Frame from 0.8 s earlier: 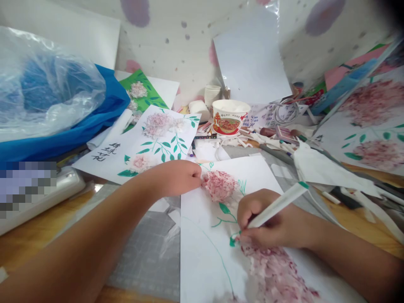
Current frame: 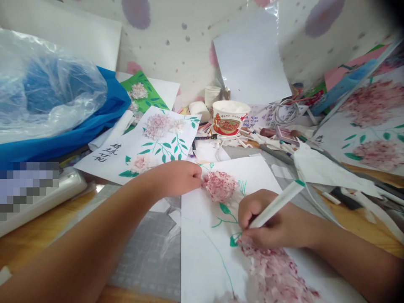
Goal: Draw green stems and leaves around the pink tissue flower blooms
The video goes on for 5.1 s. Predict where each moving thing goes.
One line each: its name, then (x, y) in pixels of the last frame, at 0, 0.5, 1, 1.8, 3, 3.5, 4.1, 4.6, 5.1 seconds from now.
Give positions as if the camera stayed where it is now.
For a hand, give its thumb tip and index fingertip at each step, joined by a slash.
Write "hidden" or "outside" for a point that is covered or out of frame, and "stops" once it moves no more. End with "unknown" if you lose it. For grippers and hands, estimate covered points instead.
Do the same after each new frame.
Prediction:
right hand: (240, 238)/(246, 237) (239, 232)/(247, 232) (239, 231)/(246, 232) (242, 235)/(251, 237) (242, 227)/(254, 230) (242, 228)/(255, 231) (243, 229)/(255, 232) (245, 229)/(257, 232) (245, 235)/(254, 237)

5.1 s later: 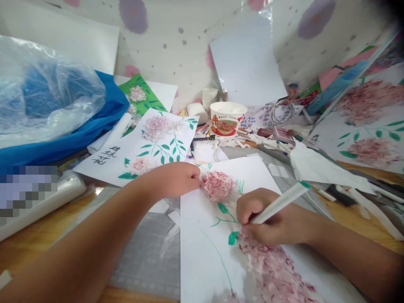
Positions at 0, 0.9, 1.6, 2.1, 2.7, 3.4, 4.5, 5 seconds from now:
right hand: (243, 234)/(252, 235) (243, 237)/(250, 238) (243, 232)/(254, 234) (243, 231)/(255, 233) (244, 230)/(257, 232) (243, 232)/(252, 236) (243, 223)/(255, 229) (244, 223)/(257, 229)

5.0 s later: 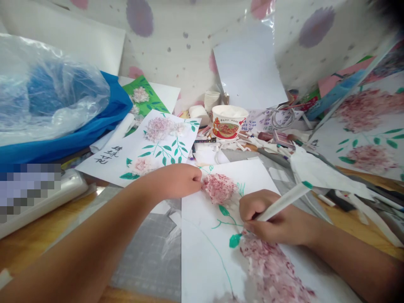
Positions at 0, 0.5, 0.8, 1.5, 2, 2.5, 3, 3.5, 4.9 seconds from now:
white marker with green ends: (280, 205) (280, 208) (280, 206) (279, 210) (291, 190) (282, 212) (257, 211) (257, 214) (257, 216)
right hand: (245, 226)/(258, 232) (242, 230)/(255, 235) (245, 230)/(255, 233) (243, 233)/(253, 237) (250, 200)/(251, 202) (238, 219)/(235, 214) (224, 224)/(232, 228) (223, 227)/(231, 232) (223, 225)/(228, 231)

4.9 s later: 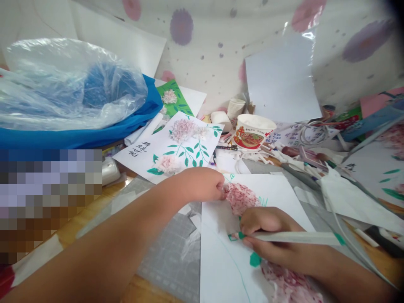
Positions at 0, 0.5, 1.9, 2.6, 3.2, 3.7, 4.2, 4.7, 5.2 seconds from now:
white marker with green ends: (287, 237) (284, 240) (283, 239) (287, 242) (281, 246) (283, 246) (288, 244) (291, 230) (281, 235)
right hand: (246, 238)/(252, 246) (242, 242)/(244, 243) (242, 243)/(242, 242) (244, 245)/(243, 242) (240, 247)/(240, 247) (241, 247)/(242, 250) (244, 245)/(255, 252) (248, 237)/(254, 241) (241, 243)/(240, 241)

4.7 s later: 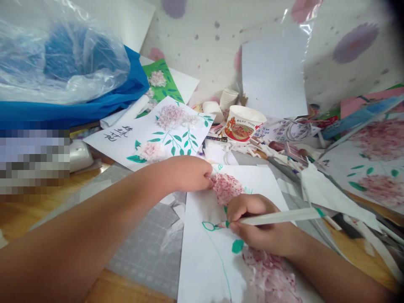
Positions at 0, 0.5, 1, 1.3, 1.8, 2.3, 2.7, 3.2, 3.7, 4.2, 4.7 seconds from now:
white marker with green ends: (273, 218) (263, 223) (260, 225) (261, 224) (262, 220) (260, 221) (262, 216) (258, 214) (257, 216) (257, 218) (260, 213)
right hand: (231, 226)/(236, 230) (223, 232)/(222, 231) (221, 233)/(220, 232) (221, 232)/(220, 230) (222, 232)/(223, 232) (222, 229)/(221, 230) (223, 227)/(223, 230) (221, 228)/(221, 228) (223, 228)/(222, 228) (227, 228)/(223, 228) (225, 227)/(228, 231)

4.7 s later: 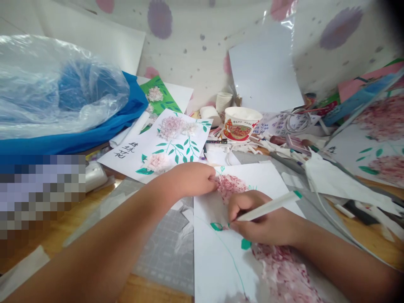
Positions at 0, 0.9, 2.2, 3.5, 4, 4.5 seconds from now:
white marker with green ends: (264, 209) (262, 212) (265, 203) (308, 175) (280, 215) (261, 200)
left hand: (212, 185)/(206, 190) (213, 185)/(206, 190) (213, 184)/(207, 188) (209, 185)/(205, 188) (204, 205)/(207, 189) (219, 193)/(221, 167)
right hand: (233, 226)/(236, 228) (233, 225)/(229, 226) (232, 219)/(236, 222) (279, 179)/(275, 188) (269, 200)/(258, 202) outside/(397, 164)

